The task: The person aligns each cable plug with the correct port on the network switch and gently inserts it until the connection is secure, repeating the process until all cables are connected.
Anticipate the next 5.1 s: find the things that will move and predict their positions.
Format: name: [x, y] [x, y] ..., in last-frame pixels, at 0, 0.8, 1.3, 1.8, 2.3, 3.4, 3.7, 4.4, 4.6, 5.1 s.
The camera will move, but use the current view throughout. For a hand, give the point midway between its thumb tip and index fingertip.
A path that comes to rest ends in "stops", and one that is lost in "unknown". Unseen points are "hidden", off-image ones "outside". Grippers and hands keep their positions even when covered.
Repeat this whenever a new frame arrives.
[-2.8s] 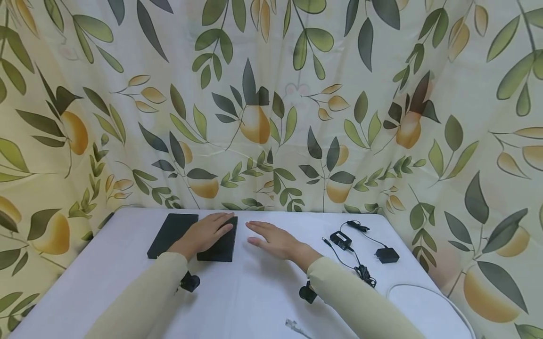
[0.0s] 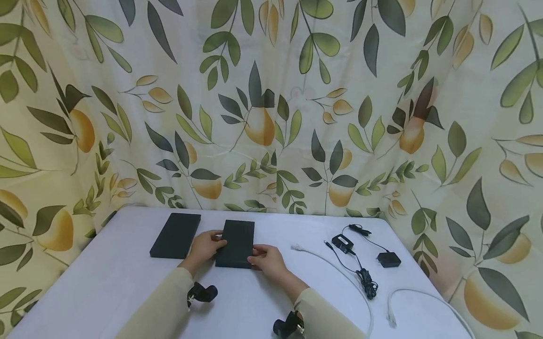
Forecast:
black network switch: [236, 243] [249, 251] [251, 252] stops
left hand: [234, 236] [247, 245] [248, 247] [248, 247] [248, 251] [248, 253] [247, 253] [239, 259] stops
right hand: [259, 252] [274, 261] [277, 261] [277, 243] [277, 244] [285, 242] [287, 232] [283, 236] stops

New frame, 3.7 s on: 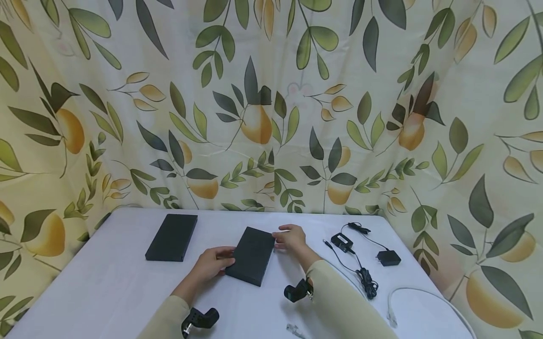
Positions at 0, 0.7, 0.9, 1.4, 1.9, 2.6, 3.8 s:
left hand: [245, 254] [237, 261] [240, 262] [240, 262] [234, 252] [234, 238] [236, 241]
right hand: [285, 232] [281, 236] [281, 236] [281, 236] [282, 241] [284, 254] [284, 248]

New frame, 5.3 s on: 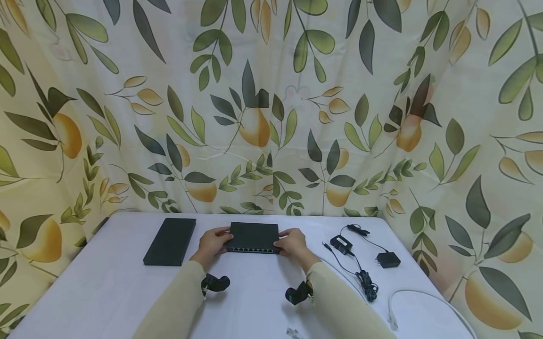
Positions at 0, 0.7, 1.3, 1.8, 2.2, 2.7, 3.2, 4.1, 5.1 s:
black power adapter with white label and bundled cord: [341, 245] [341, 245] [341, 245] [339, 243] [338, 243] [339, 243] [338, 242] [340, 261] [339, 245]
right hand: [287, 240] [322, 233] [344, 247] [344, 255] [344, 256] [345, 256] [341, 249] [326, 245] [308, 247]

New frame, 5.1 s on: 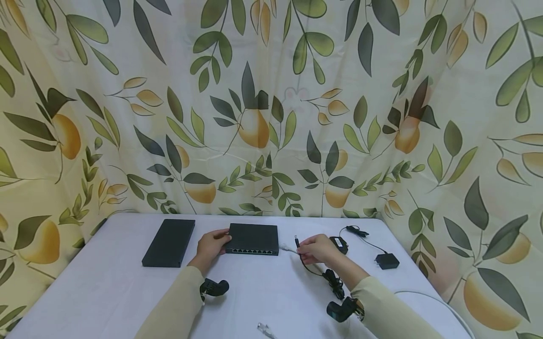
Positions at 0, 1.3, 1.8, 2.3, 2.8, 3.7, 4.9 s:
right hand: [307, 248] [289, 259] [286, 263] stops

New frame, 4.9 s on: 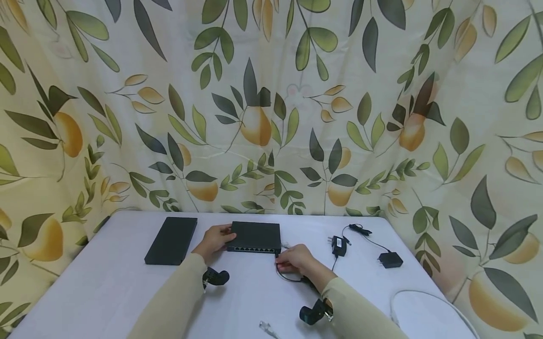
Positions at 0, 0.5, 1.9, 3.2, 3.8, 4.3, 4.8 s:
black power adapter with white label and bundled cord: [339, 246] [339, 247] [338, 249] [337, 246] [336, 246] [329, 245] [312, 247]
right hand: [286, 259] [285, 258] [328, 229] [351, 242] [351, 241] [344, 241] [326, 241]

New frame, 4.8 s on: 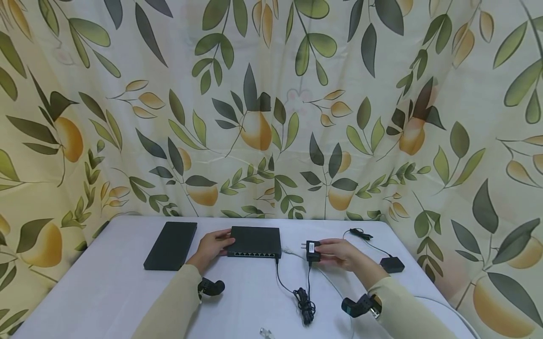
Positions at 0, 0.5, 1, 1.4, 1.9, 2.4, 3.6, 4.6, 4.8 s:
black power adapter with white label and bundled cord: [313, 251] [293, 249] [282, 247] [279, 245] [276, 244] [274, 242] [274, 244] [271, 242] [270, 239]
right hand: [327, 245] [307, 244] [295, 241] [292, 238] [290, 238] [290, 236] [296, 283] [294, 269] [294, 260]

